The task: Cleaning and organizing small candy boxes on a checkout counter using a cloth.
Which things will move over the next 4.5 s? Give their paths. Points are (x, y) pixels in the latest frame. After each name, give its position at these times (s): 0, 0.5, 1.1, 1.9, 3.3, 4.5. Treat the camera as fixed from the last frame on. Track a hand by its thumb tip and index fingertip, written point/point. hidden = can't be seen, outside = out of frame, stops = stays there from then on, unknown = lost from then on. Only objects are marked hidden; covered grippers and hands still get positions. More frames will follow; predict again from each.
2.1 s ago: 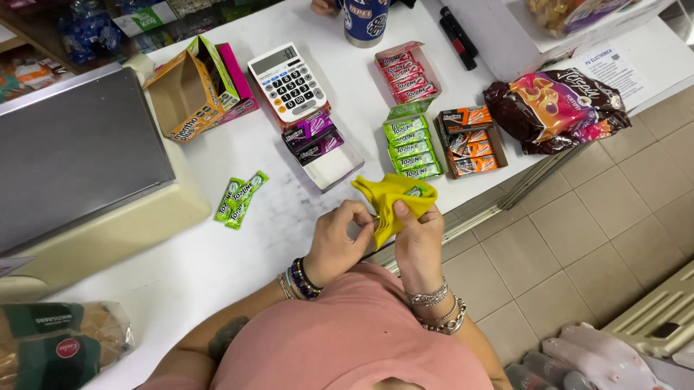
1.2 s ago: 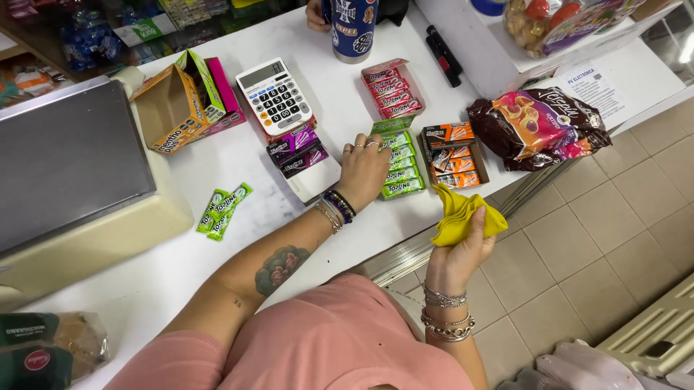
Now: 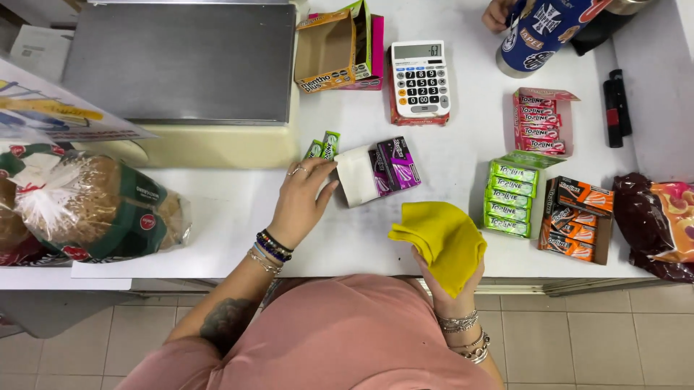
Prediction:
yellow cloth: (445, 241) (461, 244) (446, 230) (465, 242) (570, 290) (403, 266)
purple and white Topline gum box: (376, 171) (399, 169) stops
green Topline gum pack: (330, 145) (330, 145) (359, 153) (456, 244) (510, 186) hidden
green Topline gum pack: (313, 152) (313, 152) (313, 152) (313, 152) (313, 152) (337, 182)
green Topline gum pack: (326, 176) (326, 176) (326, 176) (326, 176) (326, 176) (338, 199)
left hand: (334, 181)/(336, 166) (351, 180)/(345, 163) (347, 171)/(353, 157) (434, 252)/(434, 234) (498, 198)/(500, 188) (333, 215)/(324, 192)
right hand: (481, 238)/(460, 222) (498, 241)/(473, 226) (480, 231)/(453, 218) (460, 246)/(466, 234) (588, 285)/(585, 279) (414, 280)/(406, 259)

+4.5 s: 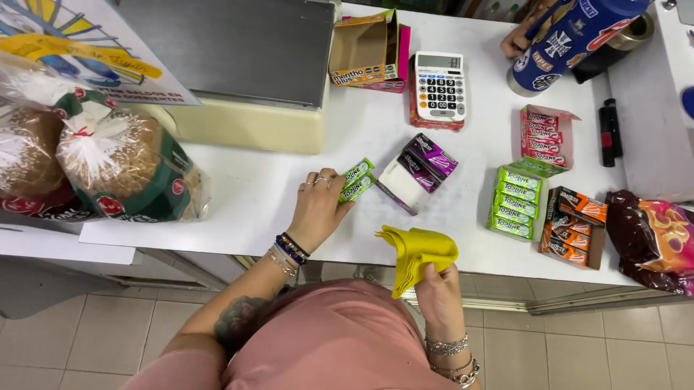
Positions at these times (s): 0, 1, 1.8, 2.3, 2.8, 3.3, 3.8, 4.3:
yellow cloth: (419, 253) (415, 222) (467, 272) (481, 242) (483, 225) (481, 227) (500, 235) (571, 246)
green Topline gum pack: (356, 173) (334, 209) (440, 220) (502, 250) (516, 230) (522, 227) (496, 240) (523, 231)
green Topline gum pack: (357, 188) (336, 215) (429, 237) hidden hidden hidden hidden hidden
left hand: (350, 204)/(344, 181) (325, 222)/(324, 200) (431, 222)/(425, 216) (478, 236)/(468, 245) (459, 227)/(458, 237) (472, 233)/(459, 238) (480, 240)/(470, 247) (480, 232)/(472, 239)
right hand: (429, 265)/(420, 248) (419, 220)/(427, 204) (482, 275)/(484, 258) (477, 260)/(479, 235) (479, 224)/(481, 216) (488, 222)/(480, 213) (504, 227)/(504, 218) (570, 236)/(580, 232)

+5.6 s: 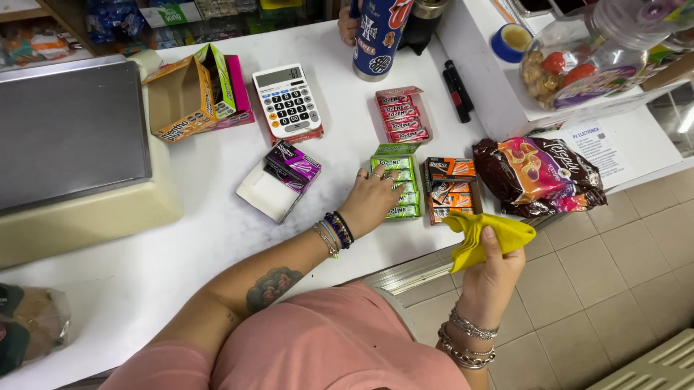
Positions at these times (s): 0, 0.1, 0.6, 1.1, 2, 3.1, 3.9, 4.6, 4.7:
yellow cloth: (486, 237) (478, 236) (463, 237) (401, 235) (381, 244) (496, 248) (440, 242) (464, 252) (462, 254)
green Topline gum pack: hidden hidden hidden (326, 251) (401, 238) (393, 210) (384, 256) (406, 203) (404, 199)
left hand: (394, 202)/(403, 187) (391, 199)/(400, 184) (381, 196)/(404, 185) (308, 247)/(312, 243) (355, 256)/(372, 234) (371, 209)/(380, 204) (379, 247)/(398, 247) (394, 203)/(408, 196) (394, 207)/(400, 206)
right hand: (484, 223)/(493, 221) (475, 224)/(483, 221) (464, 231)/(466, 225) (412, 253)/(396, 223) (372, 251)/(377, 235) (505, 241)/(506, 246) (449, 240)/(444, 242) (476, 246)/(474, 252) (476, 247)/(474, 253)

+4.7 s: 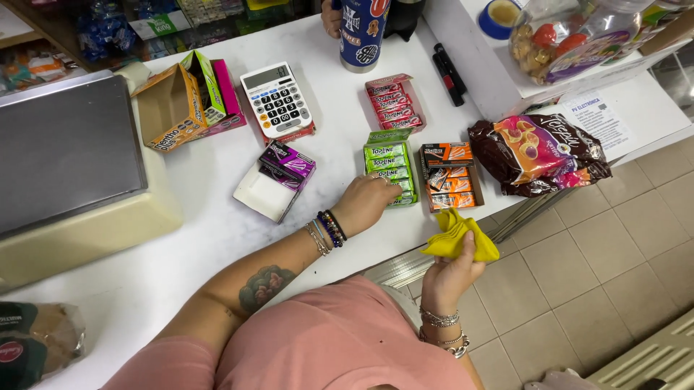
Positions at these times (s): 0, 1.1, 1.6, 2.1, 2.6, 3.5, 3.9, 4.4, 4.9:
yellow cloth: (460, 237) (407, 282) (395, 289) (404, 318) outside outside outside outside outside
green Topline gum box: (390, 169) (388, 174) (370, 217) (363, 271) outside outside outside outside hidden
left hand: (390, 196)/(396, 194) (366, 182)/(360, 189) (342, 223)/(346, 204) (343, 293)/(332, 260) outside outside outside unknown
right hand: (473, 229)/(472, 235) (418, 269)/(409, 272) (404, 266)/(396, 254) (401, 298)/(393, 261) outside outside outside outside outside

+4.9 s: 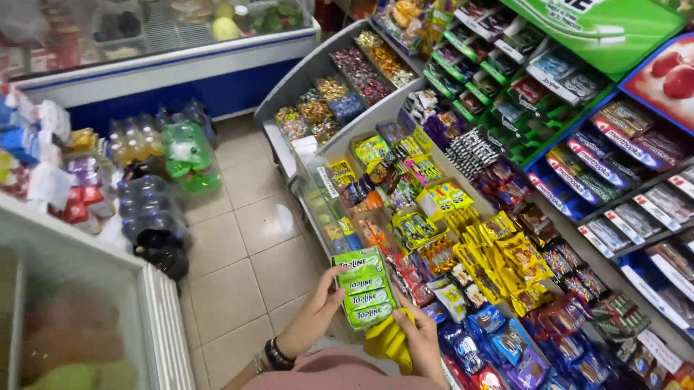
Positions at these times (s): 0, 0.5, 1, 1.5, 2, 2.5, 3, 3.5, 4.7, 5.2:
yellow cloth: (390, 341) (406, 210) (488, 135) (516, 116) (530, 114) (530, 125) (532, 118) (503, 129) outside outside
green Topline gum box: (363, 288) (417, 149) (512, 92) (532, 76) (541, 81) (547, 92) (545, 84) (547, 86) hidden hidden
left hand: (343, 287)/(351, 272) (406, 147)/(409, 131) (364, 139)/(367, 146) (358, 134)/(358, 143) (349, 138)/(360, 143) (349, 148)/(356, 152) (350, 161)/(352, 167) (354, 157)/(355, 166) outside outside
right hand: (394, 311)/(394, 289) (425, 191)/(436, 185) (511, 124)/(522, 127) (536, 105)/(542, 103) (545, 98)/(560, 108) (547, 109)/(552, 118) (548, 102)/(548, 109) (520, 121)/(515, 127) outside outside

